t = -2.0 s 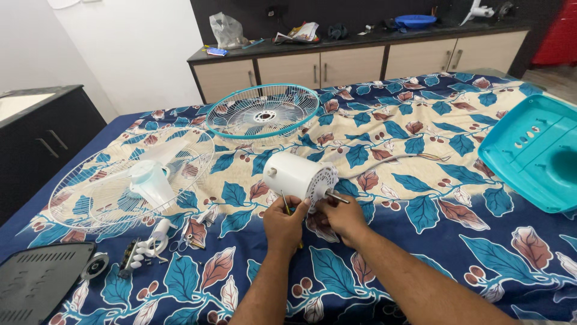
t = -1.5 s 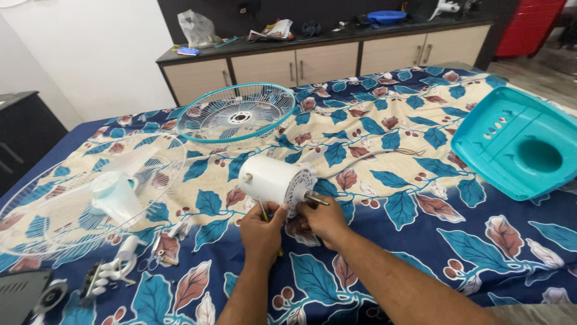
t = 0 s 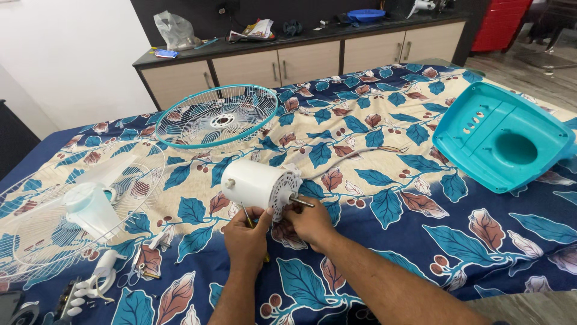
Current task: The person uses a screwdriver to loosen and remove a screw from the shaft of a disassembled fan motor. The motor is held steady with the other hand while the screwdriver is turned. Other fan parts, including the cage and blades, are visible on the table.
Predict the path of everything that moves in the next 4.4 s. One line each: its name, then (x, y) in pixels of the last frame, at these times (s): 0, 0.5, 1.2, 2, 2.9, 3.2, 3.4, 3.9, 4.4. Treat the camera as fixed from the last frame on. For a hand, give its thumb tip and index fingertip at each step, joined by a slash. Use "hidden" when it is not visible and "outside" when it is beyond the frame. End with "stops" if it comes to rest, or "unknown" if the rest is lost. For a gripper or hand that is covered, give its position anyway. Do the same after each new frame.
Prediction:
yellow-handled screwdriver: (252, 223) (252, 221) (243, 240) (192, 255) (332, 185) (324, 191) (324, 194) (328, 184) (328, 184)
left hand: (270, 210)/(267, 214) (272, 210)/(269, 215) (239, 205)/(239, 211) (160, 230)/(181, 230) (224, 278)/(222, 269) (217, 277)/(212, 274) (190, 266)/(184, 265) (191, 256)/(180, 255) (297, 201)/(307, 200)
right hand: (283, 212)/(282, 210) (284, 207)/(283, 205) (256, 243)/(257, 242) (213, 277)/(217, 252) (333, 192)/(334, 186) (326, 199)/(330, 193) (326, 200)/(329, 194) (325, 191)/(331, 184) (326, 190)/(332, 183)

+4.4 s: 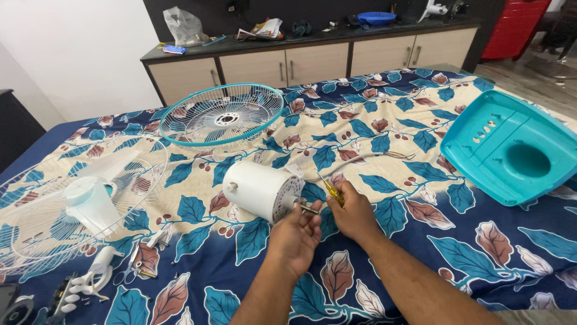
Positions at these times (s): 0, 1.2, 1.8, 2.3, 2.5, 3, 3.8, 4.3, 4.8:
white fan motor: (261, 190) (252, 190) (251, 190) (251, 191) (250, 191) stops
yellow-handled screwdriver: (332, 190) (279, 245) (281, 246) (281, 245) (280, 244) (286, 244) (284, 237) stops
left hand: (299, 206)/(309, 206) (239, 224)/(229, 214) (239, 224)/(228, 216) (240, 226)/(228, 217) (241, 227)/(227, 218) (297, 266)/(259, 213) (295, 264)/(250, 209) (301, 269)/(255, 208) (300, 268)/(255, 206)
right hand: (329, 197)/(336, 189) (279, 244)/(274, 246) (284, 243)/(274, 247) (285, 241)/(273, 246) (285, 240)/(275, 245) (282, 234)/(279, 236) (291, 227)/(279, 235) (282, 238)/(279, 234) (284, 235)/(276, 234)

